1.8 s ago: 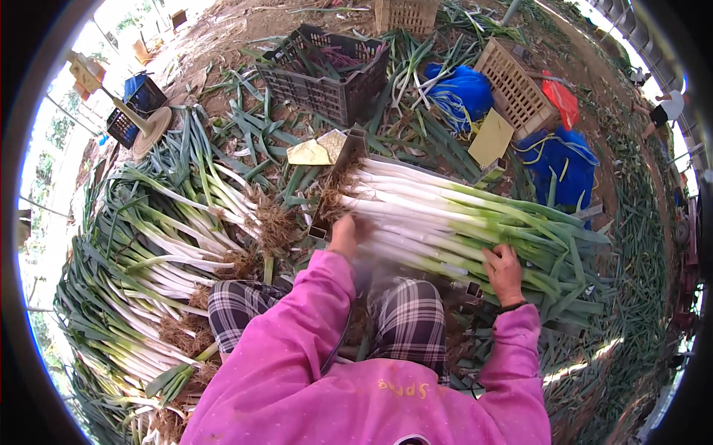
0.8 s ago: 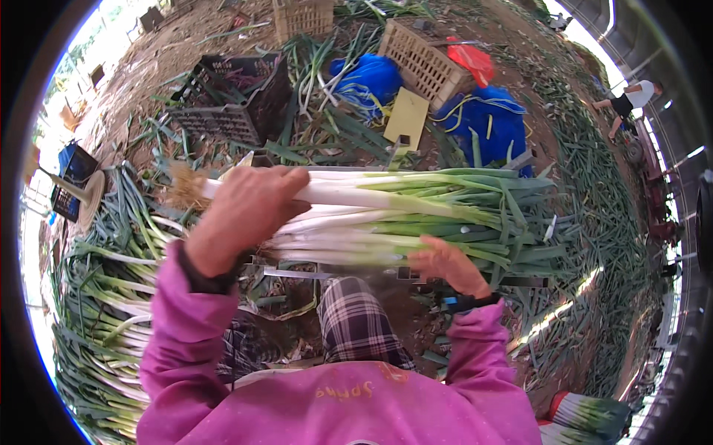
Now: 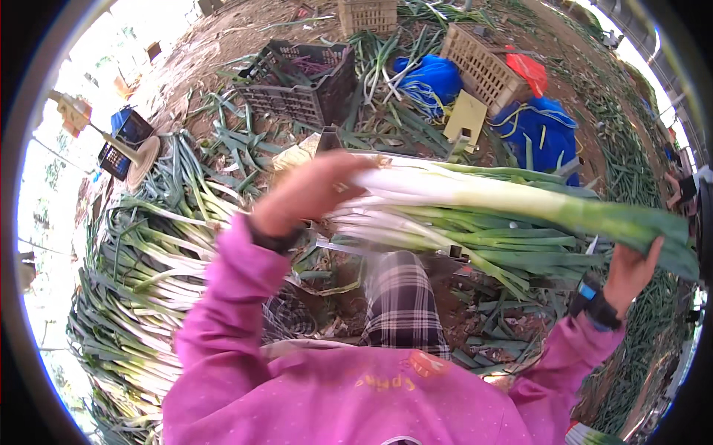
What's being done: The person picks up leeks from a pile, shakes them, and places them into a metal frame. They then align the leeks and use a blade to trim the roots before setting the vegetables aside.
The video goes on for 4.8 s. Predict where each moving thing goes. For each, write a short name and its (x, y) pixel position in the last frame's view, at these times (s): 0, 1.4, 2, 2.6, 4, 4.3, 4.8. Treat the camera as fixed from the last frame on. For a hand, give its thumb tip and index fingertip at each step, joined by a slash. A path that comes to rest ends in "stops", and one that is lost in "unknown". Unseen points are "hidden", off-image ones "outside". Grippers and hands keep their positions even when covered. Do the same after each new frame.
thick leek with long leaves: (490, 195) (459, 220) (443, 244) (427, 242) stops
thin curved leek: hidden (454, 202) (454, 202) (454, 202) (415, 221) (417, 216) (446, 209)
left hand: (363, 187)/(375, 162) (429, 224)/(435, 210) (420, 253)/(430, 237) (408, 206)/(412, 190) (336, 221)/(334, 219) (342, 194)/(346, 188) (402, 224)/(410, 201)
right hand: (656, 235)/(651, 213) (515, 250)/(512, 249) (494, 248)/(504, 236) (483, 239)/(487, 223) (490, 245)/(487, 236) (516, 236)/(510, 225) (498, 232)/(494, 223)

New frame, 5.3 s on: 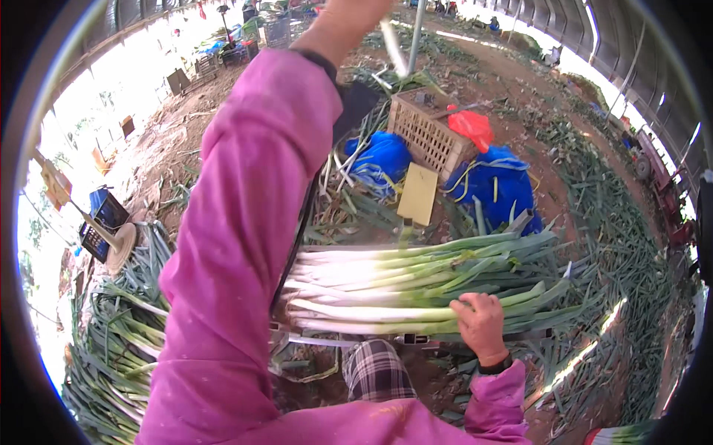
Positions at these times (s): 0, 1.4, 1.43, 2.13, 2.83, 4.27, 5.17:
small bunch of thin leeks: (333, 150) (333, 150) (333, 150) (333, 150) (333, 150) (351, 145) (339, 150)
left hand: outside (343, 321)/(333, 297) (344, 324)/(334, 299) (341, 294)/(329, 273) (305, 265)/(297, 267) (352, 172)/(345, 172) (328, 184)/(324, 184)
right hand: (457, 311)/(450, 302) (453, 289)/(457, 270) (453, 290)/(458, 270) (418, 301)/(426, 253) (412, 291)/(423, 246) (420, 317)/(419, 290) (417, 313)/(417, 284)

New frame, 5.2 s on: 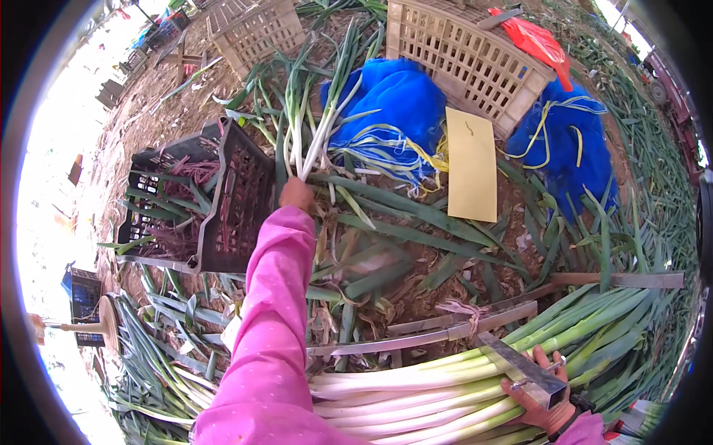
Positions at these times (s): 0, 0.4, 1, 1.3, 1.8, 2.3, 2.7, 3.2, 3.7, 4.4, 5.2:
small bunch of thin leeks: (309, 120) (305, 110) hidden hidden hidden (488, 377) (479, 388) (459, 397) (459, 397) hidden hidden
left hand: (307, 182)/(300, 180) (267, 158)/(263, 157) unknown
right hand: (503, 420)/(506, 384) (498, 413)/(499, 374) (488, 421)/(501, 369) unknown

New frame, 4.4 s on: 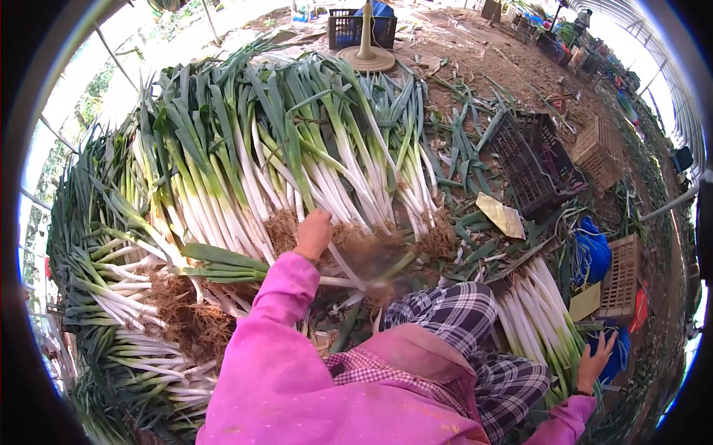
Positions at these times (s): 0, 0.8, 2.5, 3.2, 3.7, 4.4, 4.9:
long leek with bushy roots: (263, 161) (262, 154) (630, 292) (561, 324) (559, 329) (561, 326) (559, 311)
left hand: (326, 220)/(328, 219) (269, 136)/(253, 133) (629, 273)/(623, 282) (559, 343)/(558, 325) (551, 327)/(553, 324) (545, 289)/(551, 274) (542, 299)/(550, 287)
right hand: (587, 348)/(600, 331) (584, 319)/(591, 305) (633, 349)/(642, 334) (567, 341)/(578, 337) (565, 338)/(573, 337) (563, 345)/(569, 341) (547, 364)/(564, 349)

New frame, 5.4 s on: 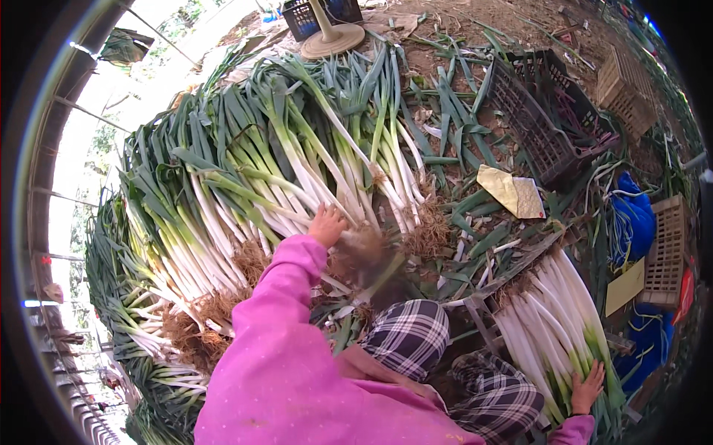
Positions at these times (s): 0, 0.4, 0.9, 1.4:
leek with pale green neck: (292, 156) (292, 156) (296, 156) (265, 119)
left hand: (336, 231)/(339, 221) (343, 217)/(347, 209) (337, 218)/(338, 216) (284, 140)/(286, 130)

